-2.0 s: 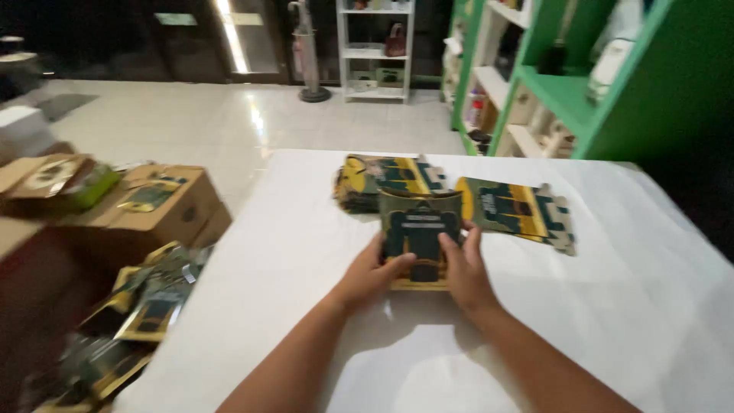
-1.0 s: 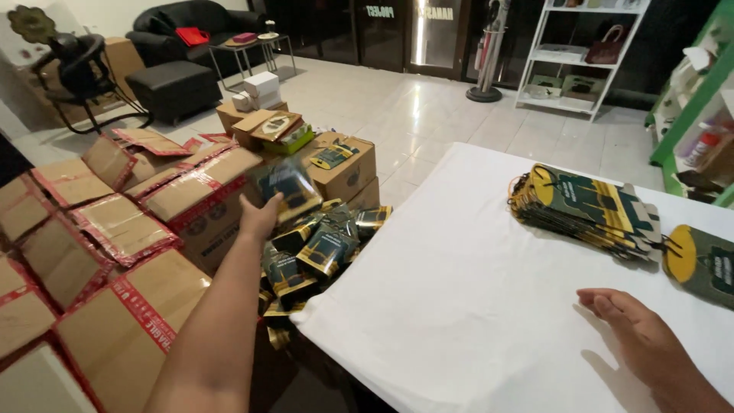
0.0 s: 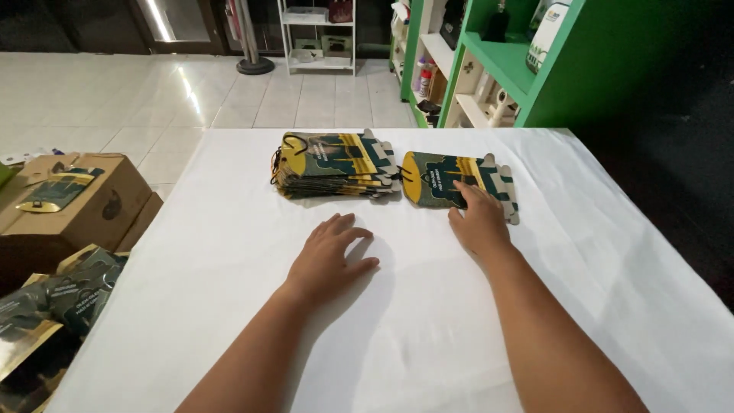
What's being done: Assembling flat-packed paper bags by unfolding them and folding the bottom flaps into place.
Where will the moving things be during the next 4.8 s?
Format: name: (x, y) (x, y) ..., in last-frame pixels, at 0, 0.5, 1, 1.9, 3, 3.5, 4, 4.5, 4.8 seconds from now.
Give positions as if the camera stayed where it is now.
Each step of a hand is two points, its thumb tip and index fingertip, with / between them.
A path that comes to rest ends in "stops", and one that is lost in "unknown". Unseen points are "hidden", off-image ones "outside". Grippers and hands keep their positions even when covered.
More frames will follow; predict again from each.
green and gold paper gift bag with black cord: (336, 153) (336, 153) (381, 149) (386, 241) (408, 232) (411, 234) (407, 241) (408, 242) (413, 243)
left hand: (375, 261)/(370, 239) (412, 267)/(409, 243) (408, 263)/(406, 236) (373, 220)/(376, 212) (397, 233)/(382, 208) (405, 240)/(386, 204) (424, 268)/(385, 191) (421, 273)/(384, 190) (416, 261)/(380, 197)
right hand: (455, 210)/(456, 183) (389, 193)/(388, 163) (428, 156)/(421, 153) (420, 240)/(411, 227) (428, 228)/(422, 220) (431, 235)/(425, 201) (407, 261)/(421, 203) (402, 262)/(418, 204) (435, 238)/(475, 177)

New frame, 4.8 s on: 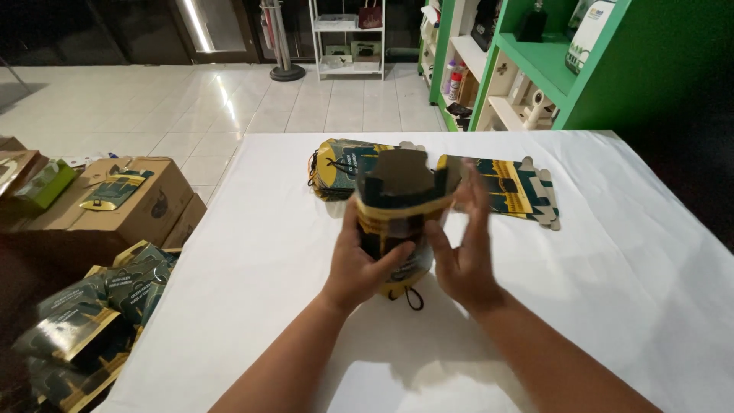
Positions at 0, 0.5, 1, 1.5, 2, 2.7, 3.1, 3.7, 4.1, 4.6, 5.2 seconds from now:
left hand: (410, 251)/(373, 187) (413, 254)/(374, 186) (393, 237)/(393, 217) (372, 220)/(378, 220) (369, 217)/(378, 216) (407, 247)/(408, 217) (410, 244)/(409, 219) (401, 241)/(400, 231) (401, 238)/(397, 232) (398, 238)/(395, 228) (376, 225)/(335, 169)
right hand: (427, 228)/(468, 165) (422, 225)/(418, 195) (414, 232)/(415, 210) (443, 214)/(435, 204) (442, 216)/(432, 205) (410, 251)/(422, 208) (406, 244)/(421, 214) (414, 237)/(415, 228) (411, 237)/(414, 224) (412, 241)/(413, 224) (424, 227)/(439, 203)

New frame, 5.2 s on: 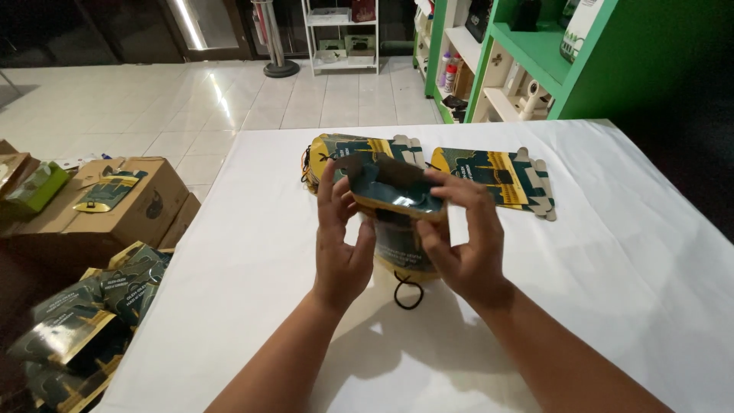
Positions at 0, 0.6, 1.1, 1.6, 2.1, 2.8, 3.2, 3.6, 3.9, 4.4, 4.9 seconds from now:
green and gold paper gift bag with black cord: (398, 220) (405, 217) (405, 218) (411, 221) (409, 218) (405, 218) (397, 215) (408, 198) (412, 214) (406, 219) (406, 220)
left hand: (370, 220)/(327, 164) (411, 240)/(417, 217) (416, 252)/(422, 222) (413, 246)/(408, 205) (418, 248)/(417, 213) (411, 252)/(405, 229) (413, 245)/(382, 216) (386, 229)/(372, 199) (379, 235)/(383, 213) (399, 244)/(376, 219) (397, 245)/(373, 236)
right hand: (418, 220)/(433, 196) (422, 215)/(411, 193) (409, 249)/(405, 217) (404, 244)/(418, 215) (413, 231)/(434, 203) (414, 238)/(402, 228) (435, 259)/(423, 205) (459, 203)/(440, 181) (417, 220)/(421, 215) (401, 225)/(408, 222) (407, 225)/(415, 230)

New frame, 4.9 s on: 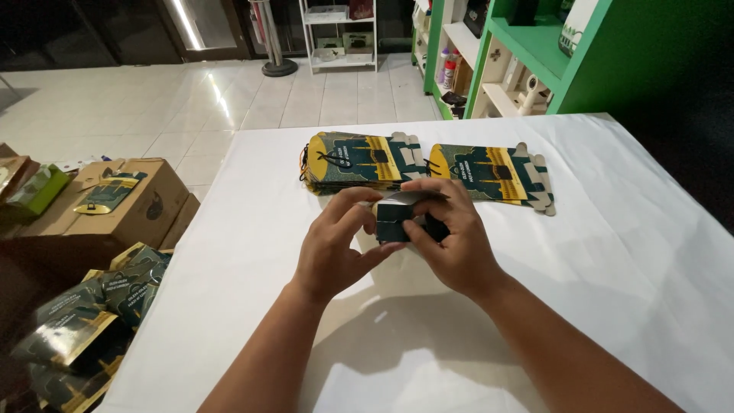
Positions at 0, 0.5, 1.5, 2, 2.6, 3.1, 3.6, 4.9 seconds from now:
green and gold paper gift bag with black cord: (404, 218) (405, 216) (393, 206) (396, 208) (397, 216) (392, 217) (382, 214) (391, 212)
left hand: (396, 243)/(371, 234) (396, 244)/(375, 235) (377, 215)/(354, 208) (406, 238)/(405, 214) (403, 238)/(394, 220) (397, 234)/(394, 224) (387, 222)/(384, 218) (364, 205)/(341, 185)
right hand: (405, 222)/(413, 227) (408, 228)/(418, 234) (423, 219)/(407, 190) (405, 225)/(405, 201) (404, 224)/(407, 205) (398, 235)/(397, 204) (399, 241)/(393, 220) (405, 238)/(414, 195)

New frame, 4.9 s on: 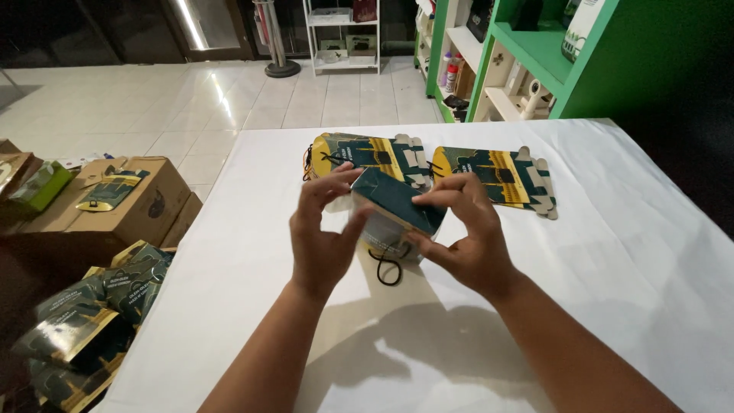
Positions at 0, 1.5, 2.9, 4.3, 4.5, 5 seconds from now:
green and gold paper gift bag with black cord: (397, 212) (401, 222) stops
left hand: (371, 205)/(347, 185) (414, 272)/(402, 220) (423, 283)/(411, 238) (410, 261)/(382, 212) (411, 261)/(383, 213) (424, 265)/(384, 208)
right hand: (410, 238)/(420, 196) (417, 233)/(411, 189) (425, 214)/(436, 183) (410, 249)/(416, 213) (413, 249)/(415, 214) (418, 252)/(420, 211)

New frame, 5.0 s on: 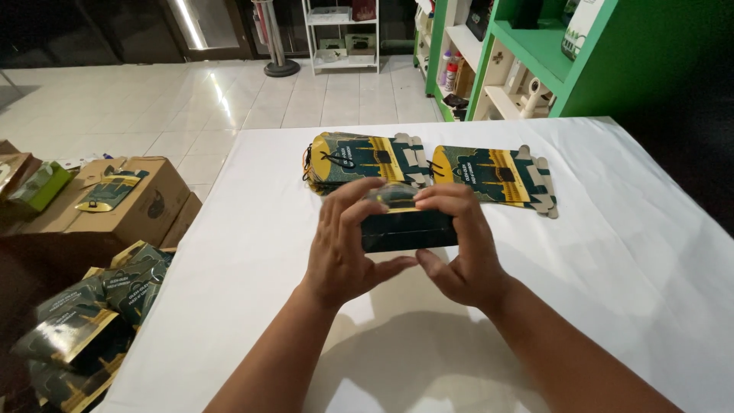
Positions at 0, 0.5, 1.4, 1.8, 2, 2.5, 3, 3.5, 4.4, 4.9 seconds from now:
green and gold paper gift bag with black cord: (406, 219) (403, 182) (394, 224) (400, 228) stops
left hand: (424, 264)/(384, 207) (370, 204)/(346, 171) (412, 257)/(374, 176) (419, 266)/(383, 176) (417, 270)/(384, 179) (413, 265)/(385, 182) (416, 264)/(375, 173) (400, 238)/(389, 201) (383, 228)/(368, 207) (386, 224)/(356, 191)
right hand: (418, 251)/(420, 210) (463, 201)/(521, 146) (391, 284)/(414, 180) (430, 238)/(433, 186) (423, 248)/(413, 247) (503, 171)/(501, 171) (422, 233)/(424, 198) (423, 233)/(418, 198) (436, 227)/(438, 201) (434, 230)/(446, 183)

